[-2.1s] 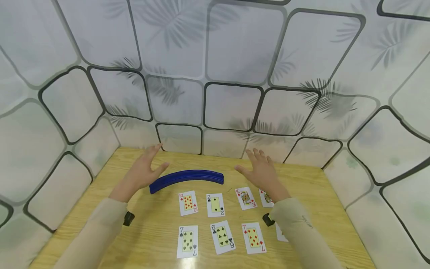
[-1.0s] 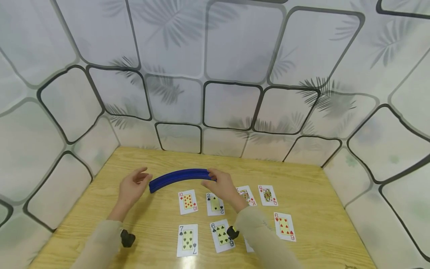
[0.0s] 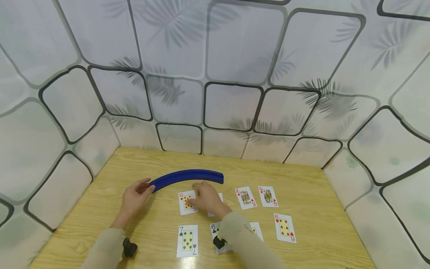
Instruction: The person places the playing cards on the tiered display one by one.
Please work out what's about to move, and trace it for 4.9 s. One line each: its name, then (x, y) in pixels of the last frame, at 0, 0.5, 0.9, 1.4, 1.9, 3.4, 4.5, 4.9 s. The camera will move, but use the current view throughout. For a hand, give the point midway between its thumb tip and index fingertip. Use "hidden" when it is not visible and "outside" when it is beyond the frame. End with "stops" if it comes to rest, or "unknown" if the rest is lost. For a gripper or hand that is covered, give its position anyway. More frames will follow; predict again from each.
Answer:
ten of diamonds card: (188, 203) (188, 202) (188, 202) (188, 202) (189, 201) (177, 184) (166, 175) (161, 175)
right hand: (189, 193) (189, 196) (189, 196) (189, 195) (190, 195) (180, 176) (169, 167) (164, 166)

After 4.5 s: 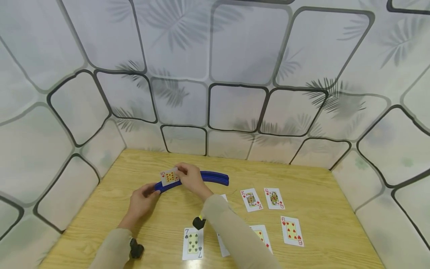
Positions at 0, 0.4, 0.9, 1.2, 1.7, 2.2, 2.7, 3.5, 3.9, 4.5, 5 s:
ten of diamonds card: (171, 177) (166, 177) (162, 176) stops
right hand: (174, 169) (169, 168) (166, 168) (165, 168) (166, 169) (166, 169) (166, 168) (167, 169) (169, 168) (191, 172) (209, 177)

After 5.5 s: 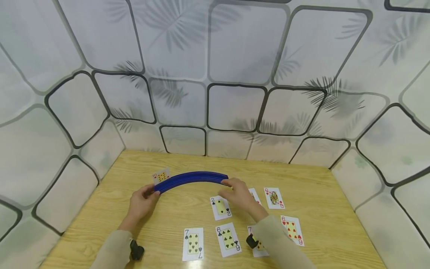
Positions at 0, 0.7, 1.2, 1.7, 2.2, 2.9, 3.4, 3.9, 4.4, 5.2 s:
two of spades card: (221, 207) (221, 207) (220, 206) (220, 206) (220, 205) (217, 201) (214, 192) (208, 186) (200, 181) (191, 174)
right hand: (220, 187) (221, 197) (222, 201) (221, 201) (221, 200) (222, 191) (219, 184) (212, 180) (205, 176) (195, 170)

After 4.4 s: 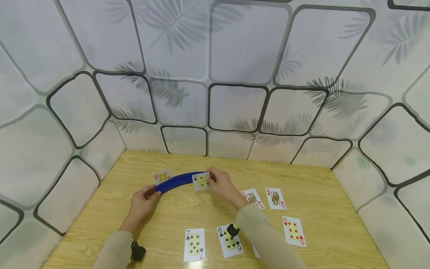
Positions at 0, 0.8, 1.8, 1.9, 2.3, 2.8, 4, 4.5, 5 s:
two of spades card: (202, 182) (192, 175) (185, 171) (184, 171) (180, 171) stops
right hand: (206, 176) (196, 170) (188, 166) (187, 166) (184, 166) stops

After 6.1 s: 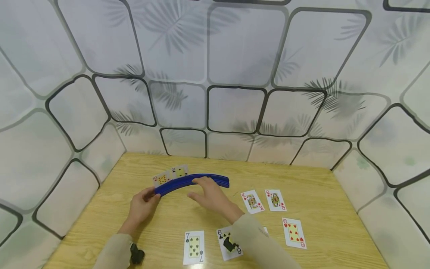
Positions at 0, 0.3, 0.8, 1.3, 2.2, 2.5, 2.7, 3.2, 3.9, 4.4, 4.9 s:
seven of spades card: (193, 247) (193, 247) (193, 247) (193, 247) (195, 243) (195, 243) (195, 242) (194, 242) (194, 242) (194, 242) (193, 236)
right hand: (190, 186) (192, 201) (196, 225) (197, 239) (198, 239) (199, 239) (199, 239) (200, 239) (200, 239) (199, 240) (199, 224)

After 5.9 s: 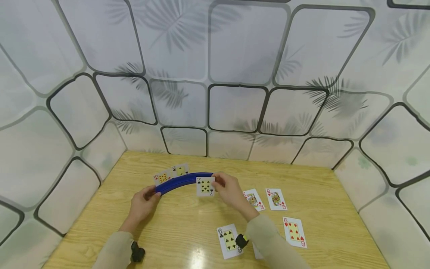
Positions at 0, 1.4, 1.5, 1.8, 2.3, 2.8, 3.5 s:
seven of spades card: (206, 187) (204, 167) (204, 167) (201, 167) stops
right hand: (211, 181) (208, 162) (208, 162) (205, 162) stops

